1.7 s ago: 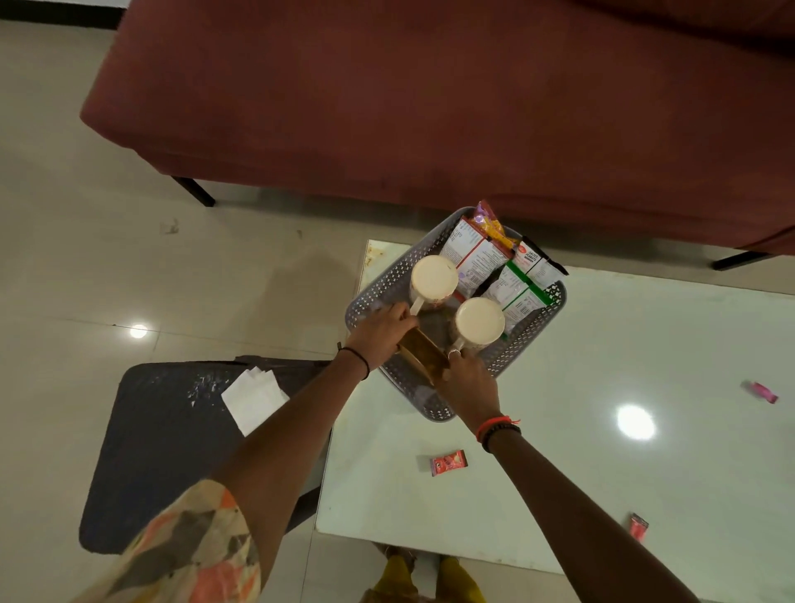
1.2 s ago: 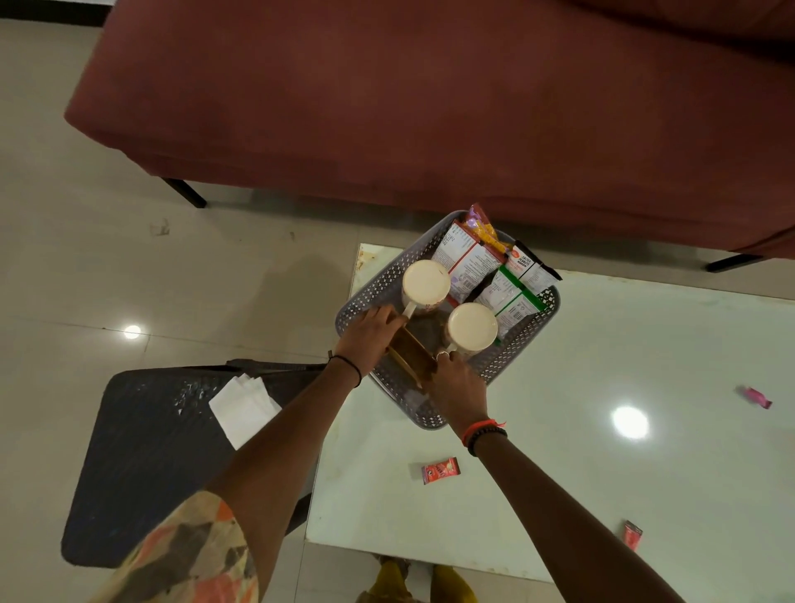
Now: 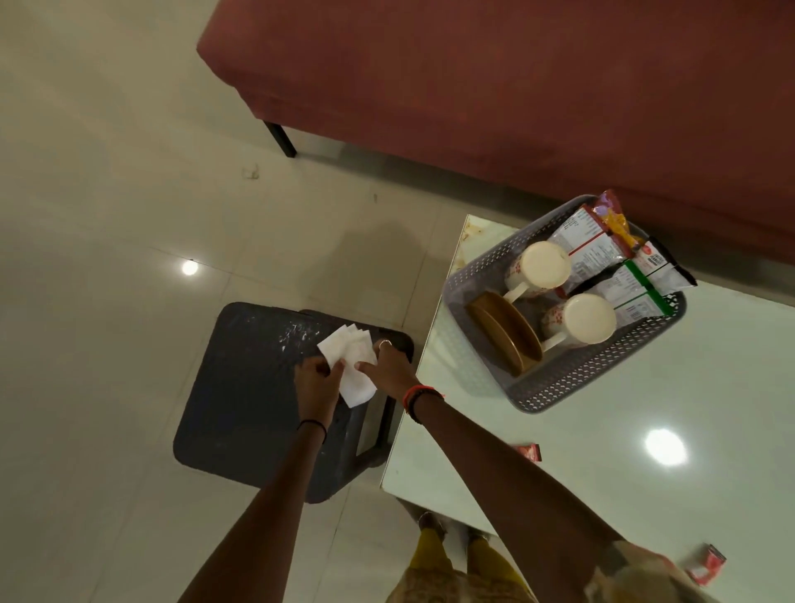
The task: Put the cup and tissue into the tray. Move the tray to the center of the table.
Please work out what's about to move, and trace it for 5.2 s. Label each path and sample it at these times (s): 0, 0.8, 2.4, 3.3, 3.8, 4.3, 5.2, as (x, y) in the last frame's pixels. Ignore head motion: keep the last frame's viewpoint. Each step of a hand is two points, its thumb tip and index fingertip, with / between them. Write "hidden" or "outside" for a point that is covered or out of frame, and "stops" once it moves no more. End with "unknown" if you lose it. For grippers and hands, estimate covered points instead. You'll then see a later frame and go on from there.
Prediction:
gray perforated plastic tray: (563, 302) (563, 302) (563, 302) (558, 310) (572, 350) (654, 449) outside
brown tissue holder: (503, 333) (503, 333) (503, 333) (504, 334) (504, 360) (548, 439) outside
white paper tissues: (350, 362) (458, 323) (506, 327) (499, 327) (497, 350) (541, 415) outside
left hand: (342, 363)/(337, 374) (441, 312)/(436, 304) (444, 316)/(435, 320) (477, 342)/(471, 326) (469, 352)/(467, 340) (504, 416)/(496, 389) outside/(713, 551)
right hand: (355, 364)/(374, 353) (476, 337)/(482, 320) (655, 285)/(649, 280) (667, 240)/(659, 257) (697, 317)/(685, 325) outside outside

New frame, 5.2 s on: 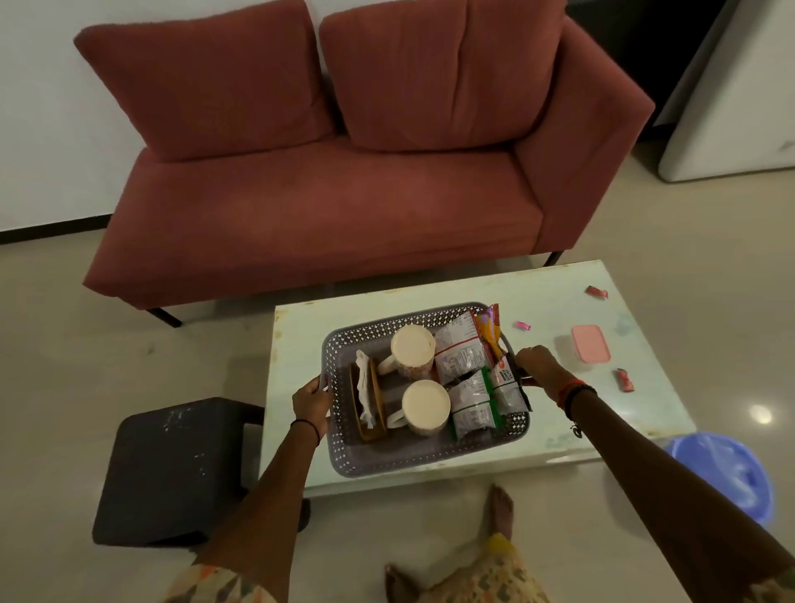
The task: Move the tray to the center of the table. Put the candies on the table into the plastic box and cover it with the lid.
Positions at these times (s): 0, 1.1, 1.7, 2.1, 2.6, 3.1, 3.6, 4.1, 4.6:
gray perforated plastic tray: (425, 389) (463, 350) (447, 339) stops
brown tissue holder: (366, 399) (422, 360) (410, 349) stops
white paper tissues: (364, 388) (423, 351) (409, 339) stops
left hand: (342, 385)/(338, 376) (405, 349)/(397, 343) (391, 345)/(385, 335) (392, 341)/(388, 333) (408, 356)/(395, 344) (535, 368)/(531, 351) (573, 373)/(571, 357) (585, 358)/(585, 351) (586, 358)/(581, 351)
right hand: (522, 361)/(519, 364) (529, 338)/(529, 345) (513, 326)/(509, 331) (512, 328)/(510, 333) (537, 336)/(538, 335) (594, 359)/(585, 352) (585, 360)/(597, 338) (595, 350)/(597, 338) (590, 350)/(595, 338)

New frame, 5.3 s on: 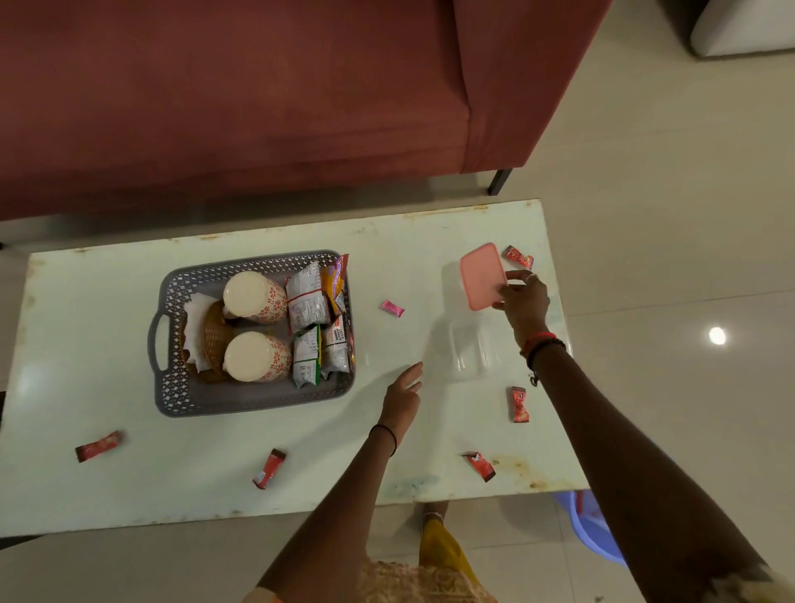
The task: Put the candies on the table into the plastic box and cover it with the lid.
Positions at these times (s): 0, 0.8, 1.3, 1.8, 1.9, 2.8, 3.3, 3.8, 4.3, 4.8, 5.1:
pink plastic lid: (483, 276) (447, 272) stops
small pink candy: (393, 308) (393, 308) (393, 308) (396, 317) (397, 331) (454, 397) (464, 342) (465, 352) stops
red wrapped candy: (518, 404) (518, 404) (516, 399) (532, 369) (524, 358) (474, 331) stops
red wrapped candy: (518, 257) (518, 257) (518, 257) (518, 257) (518, 257) (518, 257) (518, 257) (518, 257) (518, 257) (504, 272) (488, 327)
left hand: (408, 403)/(419, 369) (400, 365)/(414, 354) (384, 315)/(402, 295) (395, 319)/(389, 315) (399, 337)/(393, 335) (460, 399)/(455, 390) (471, 347)/(465, 337) (442, 362)/(431, 347) (429, 386)/(425, 384) (410, 383)/(409, 382) (390, 397)/(392, 395)
right hand: (503, 291)/(504, 281) (520, 306)/(508, 303) (508, 405)/(518, 390) (523, 373)/(525, 365) (516, 363)/(515, 358) (506, 337)/(505, 340) (472, 449)/(480, 428) (529, 445)/(523, 441) (541, 297)/(532, 280) (515, 278)/(510, 270) (480, 328)/(489, 333)

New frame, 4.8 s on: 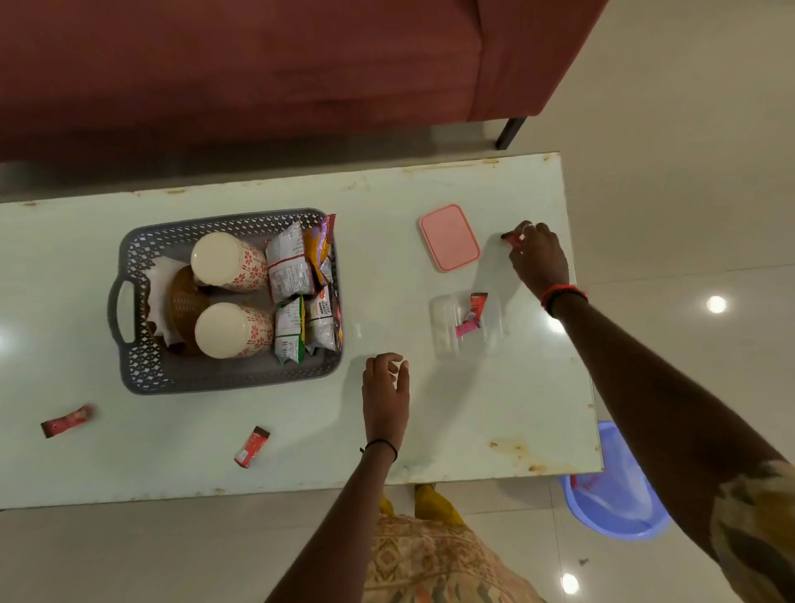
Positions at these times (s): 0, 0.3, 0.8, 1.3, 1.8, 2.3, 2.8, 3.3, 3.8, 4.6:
red wrapped candy: (513, 239) (493, 301) (472, 322) stops
red wrapped candy: (252, 446) (252, 446) (252, 446) (244, 451) (233, 443) (316, 406) (470, 333) stops
red wrapped candy: (66, 420) (66, 420) (66, 420) (66, 420) (70, 413) (145, 451) (358, 409) (434, 325) (463, 315) (459, 317)
left hand: (403, 362)/(403, 360) (382, 377)/(384, 374) (283, 439)/(286, 434) (122, 443)/(116, 427) (70, 426)/(73, 408) (157, 439)/(145, 438) (366, 411)/(362, 403) (434, 329)/(435, 324) (459, 300)/(449, 300) (458, 315)/(444, 314)
right hand: (526, 246)/(520, 236) (484, 303)/(494, 308) (387, 362)/(389, 359) (263, 451)/(236, 441) (262, 455)/(246, 444) (334, 411)/(332, 394) (483, 338)/(483, 331) (503, 323)/(499, 320) (511, 266)/(500, 255) (466, 249)/(482, 246)

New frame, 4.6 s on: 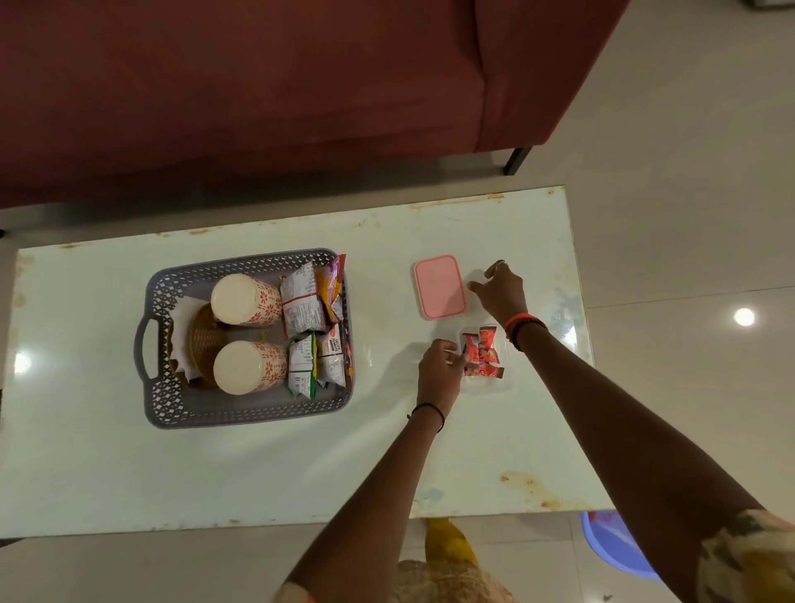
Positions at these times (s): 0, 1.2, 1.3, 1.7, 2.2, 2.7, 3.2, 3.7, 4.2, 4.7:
pink plastic lid: (440, 287) (494, 321) (497, 331) (490, 348) (477, 353) (480, 359) (479, 358) (480, 359) (479, 361) (440, 336)
clear plastic box: (478, 357) (471, 351) (471, 351) (469, 355) (472, 358) (475, 360) (475, 359) (475, 360) (475, 362) (439, 340)
left hand: (467, 350)/(454, 348) (452, 359)/(449, 332) (451, 360)/(450, 330) (449, 360)/(450, 331) (450, 354)/(448, 332) (471, 394)/(461, 347) (469, 386)/(464, 343) (468, 381)/(464, 341) (474, 392)/(468, 339) (420, 402)/(402, 385)
right hand: (474, 283)/(490, 279) (493, 341)/(507, 301) (479, 347)/(501, 314) (471, 366)/(491, 336) (460, 374)/(487, 336) (518, 391)/(505, 368) (515, 384)/(504, 377) (500, 324)/(488, 322) (499, 358)/(503, 345) (463, 347)/(462, 331)

